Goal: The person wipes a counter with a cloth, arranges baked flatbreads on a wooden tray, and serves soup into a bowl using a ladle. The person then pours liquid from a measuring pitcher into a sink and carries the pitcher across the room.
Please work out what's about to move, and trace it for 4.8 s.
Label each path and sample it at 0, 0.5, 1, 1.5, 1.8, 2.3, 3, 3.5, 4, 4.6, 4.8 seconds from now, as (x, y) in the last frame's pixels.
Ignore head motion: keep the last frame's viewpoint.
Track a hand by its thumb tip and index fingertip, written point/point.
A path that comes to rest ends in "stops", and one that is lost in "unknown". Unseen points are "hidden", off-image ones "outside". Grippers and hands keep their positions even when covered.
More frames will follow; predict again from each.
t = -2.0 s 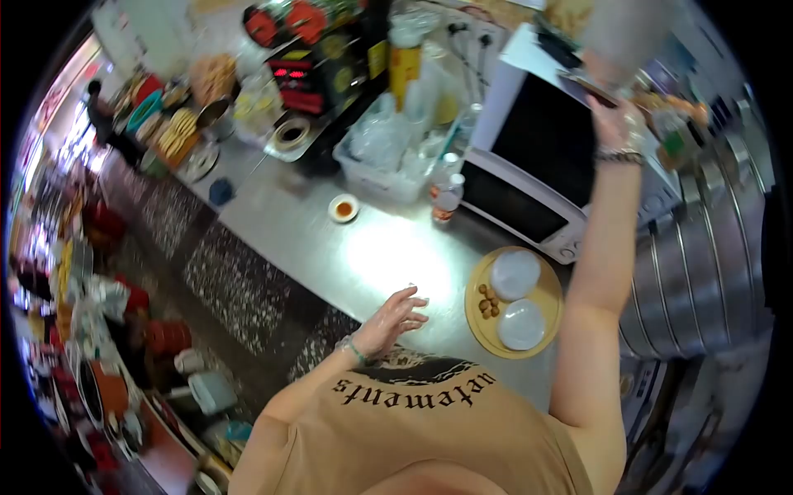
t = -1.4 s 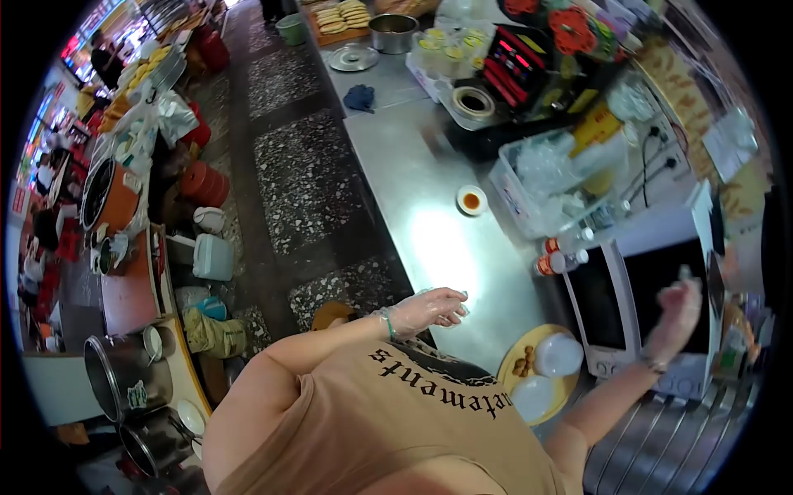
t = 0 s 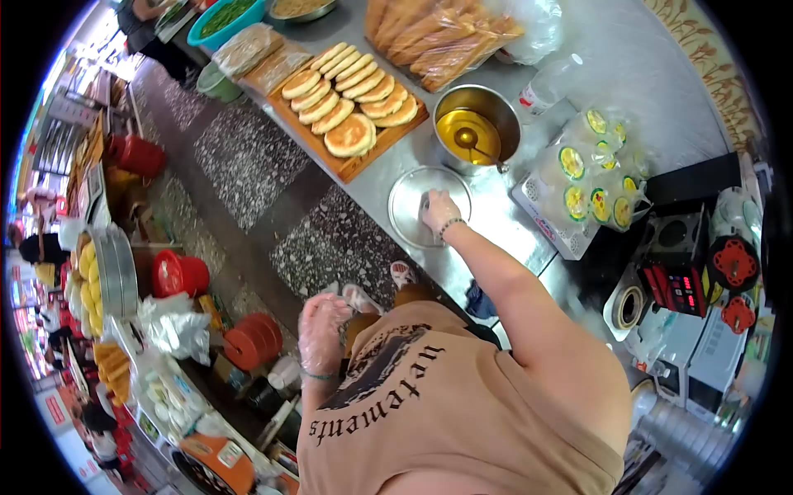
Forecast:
round steel pot lid: (429, 205) (477, 133) (478, 121) stops
dark blue cloth: (480, 301) (480, 301) (480, 301) (477, 284) (402, 230) (272, 416) outside outside outside outside outside
left hand: (326, 303)/(332, 296) (355, 215)/(365, 218) (347, 207)/(355, 210) (408, 214)/(414, 219) (367, 233)/(345, 209) (259, 433)/(254, 416) outside outside outside outside outside
right hand: (426, 208)/(431, 197) (472, 133)/(488, 127) (478, 124)/(501, 111) (479, 292)/(492, 287) (404, 228)/(400, 217) (265, 413)/(255, 406) outside/(270, 493) outside/(277, 494) outside (312, 492)/(318, 489) (311, 490)/(316, 488)

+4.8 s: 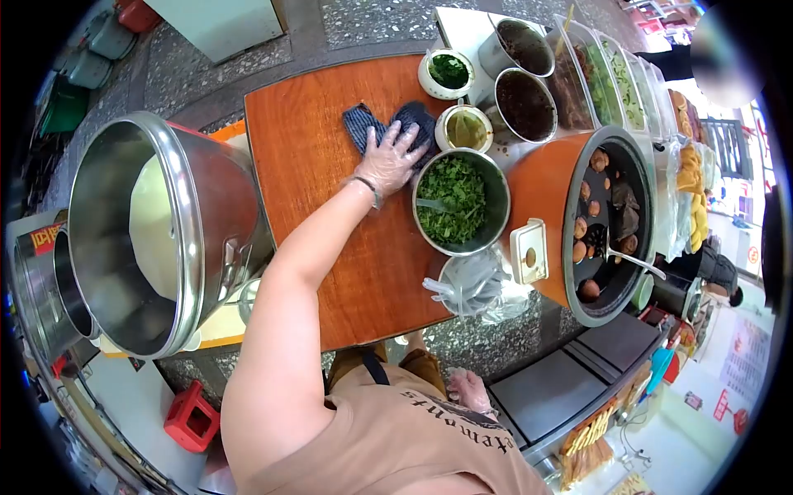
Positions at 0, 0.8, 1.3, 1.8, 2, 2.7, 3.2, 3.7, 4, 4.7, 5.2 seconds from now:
dark blue cloth: (389, 127) (293, 213) (331, 316) (326, 315) (397, 408) (461, 490) stops
clear bag of fried dough sticks: (585, 463) (585, 463) (585, 463) (585, 463) (585, 463) (585, 463) (585, 463) (585, 463) (585, 463) (597, 465) (607, 464)
left hand: (412, 164)/(424, 141) (328, 236)/(308, 216) (357, 347)/(348, 334) (350, 351)/(339, 335) (406, 440)/(410, 421) (477, 491)/(481, 483) (541, 454)/(544, 446) (593, 451)/(593, 446) (611, 454)/(613, 450) (614, 476)/(612, 474) (609, 457)/(612, 463)
right hand: (456, 376)/(452, 380) (436, 371)/(433, 365) (457, 425)/(453, 420) (409, 443)/(409, 438) (408, 451)/(421, 433) outside (534, 478)/(536, 474) (572, 488)/(568, 492) (585, 493)/outside (607, 483)/(605, 479) (618, 483)/(618, 482)

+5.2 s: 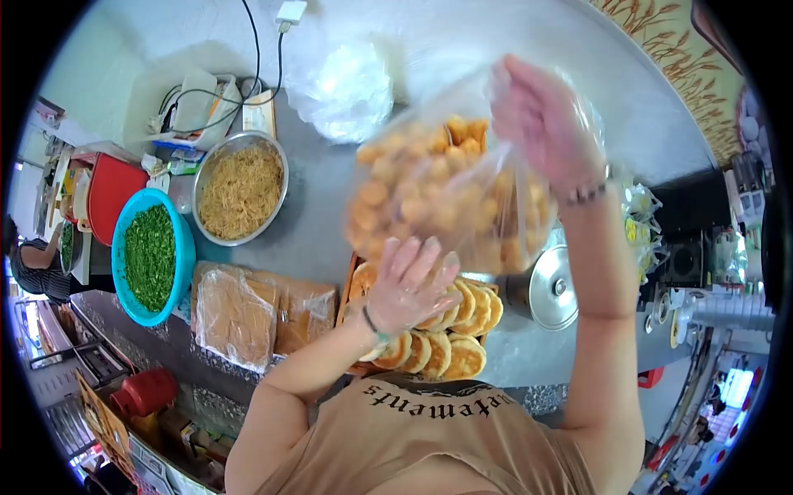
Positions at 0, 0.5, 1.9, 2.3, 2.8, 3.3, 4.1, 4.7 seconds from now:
clear bag of fried dough sticks: (446, 198) (432, 132) (423, 132) (432, 156) (405, 156) (426, 206) stops
left hand: (447, 294)/(453, 264) (417, 154)/(429, 122) (388, 122)/(374, 93) (384, 147)/(347, 110) (356, 247)/(297, 219) (336, 450)/(297, 434) (255, 458)/(243, 450) (324, 397)/(307, 371)
right hand: (515, 61)/(525, 88) (451, 25)/(460, 39) (480, 137)/(504, 125) (490, 177)/(510, 161) (484, 232)/(504, 204) (336, 421)/(322, 407) (259, 462)/(252, 453) (389, 376)/(388, 369)

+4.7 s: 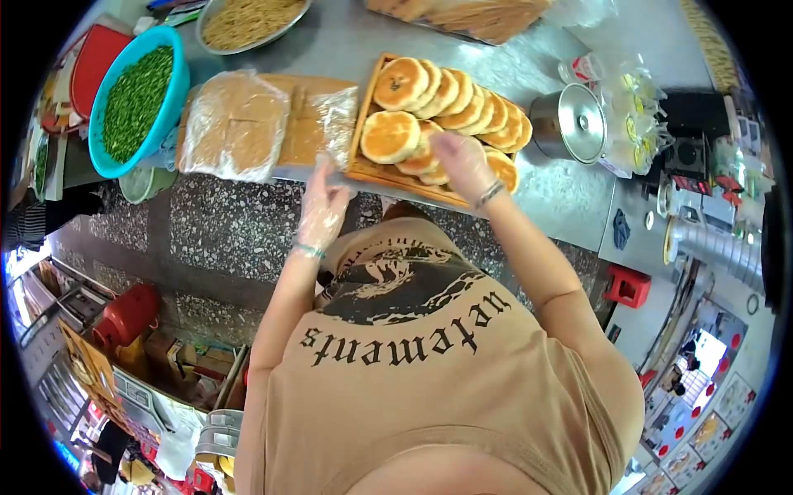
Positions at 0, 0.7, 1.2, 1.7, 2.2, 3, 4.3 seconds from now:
stack of round flatbreads: (452, 100) (435, 92) (425, 92) (424, 90) (226, 67) (114, 396) (180, 471)
left hand: (345, 191)/(325, 159) (421, 87)/(388, 48) (400, 84)/(376, 73) (423, 73)/(410, 69) (160, 167)/(123, 154) (111, 417)/(114, 415) (183, 480)/(184, 477)
right hand: (434, 147)/(429, 146) (440, 23)/(432, 39) (457, 65)/(472, 70) (460, 80)/(437, 85) (251, 51)/(237, 59) (95, 384)/(106, 388) (169, 473)/(173, 470)

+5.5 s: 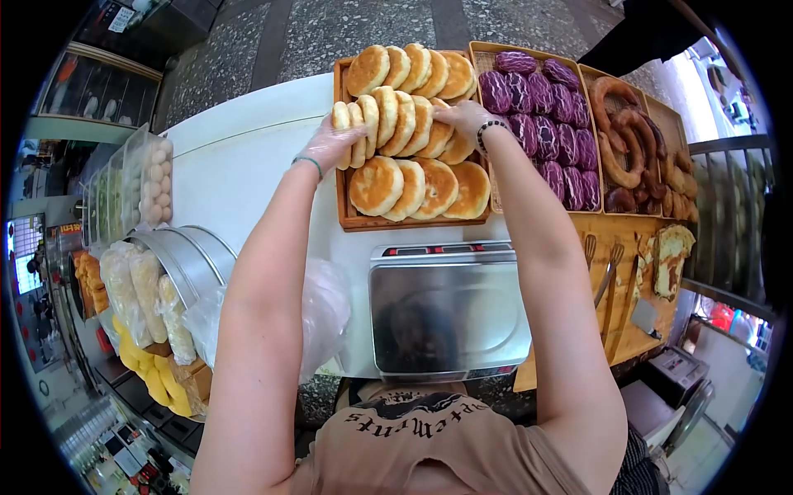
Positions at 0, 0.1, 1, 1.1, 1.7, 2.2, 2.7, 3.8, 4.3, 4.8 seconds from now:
stack of round flatbreads: (384, 124) (386, 124) (404, 123) (401, 125) stops
round golden flatbread: (368, 71) (368, 71) (368, 71) (368, 71) (353, 76) (337, 53) (361, 73) (298, 238) (318, 128) (370, 75)
left hand: (370, 128)/(348, 112) (371, 131)/(350, 113) (396, 159)/(381, 99) (385, 151)/(373, 92) (254, 359)/(231, 302) (241, 356)/(225, 300) (241, 356)/(225, 300) (218, 240)/(214, 182) (260, 163)/(252, 128) (371, 68)/(351, 51)
right hand: (430, 117)/(445, 118) (435, 142)/(440, 115) (415, 141)/(428, 102) (415, 128)/(429, 98) (348, 71)/(376, 64) (345, 31)/(351, 41) (395, 61)/(374, 58) (315, 233)/(325, 185) (332, 119)/(344, 94) (398, 63)/(423, 49)

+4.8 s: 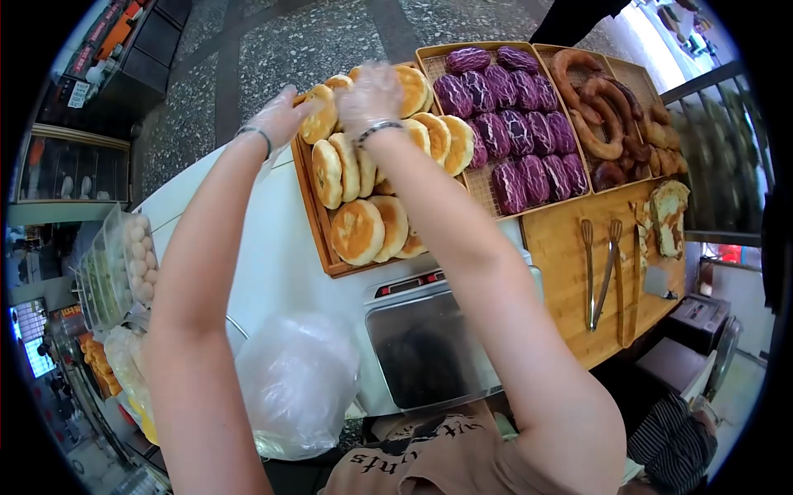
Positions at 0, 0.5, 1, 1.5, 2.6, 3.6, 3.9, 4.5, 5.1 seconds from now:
round golden flatbread: (317, 113) (320, 99) (326, 100) (333, 94) (317, 104) hidden hidden hidden (245, 151)
round golden flatbread: (338, 92) (332, 95) (339, 95) (343, 94) (334, 92) hidden hidden (325, 96) (262, 137)
round golden flatbread: (355, 94) (347, 95) (353, 94) (357, 95) (352, 78) (370, 104) (364, 101) (350, 96) (336, 118)
round golden flatbread: (396, 88) (408, 82) (387, 93) (394, 90) (370, 73) hidden hidden (365, 109) (365, 109)
left hand: (315, 106)/(293, 92) (354, 83)/(308, 81) (346, 82)/(309, 77) (349, 76)/(348, 64) (346, 90)/(333, 62) (359, 96)/(344, 91) unknown
right hand: (344, 93)/(367, 71) (375, 86)/(357, 83) (390, 95)/(405, 89) (398, 86)/(414, 80) (348, 82)/(381, 73) (361, 81)/(368, 72) unknown

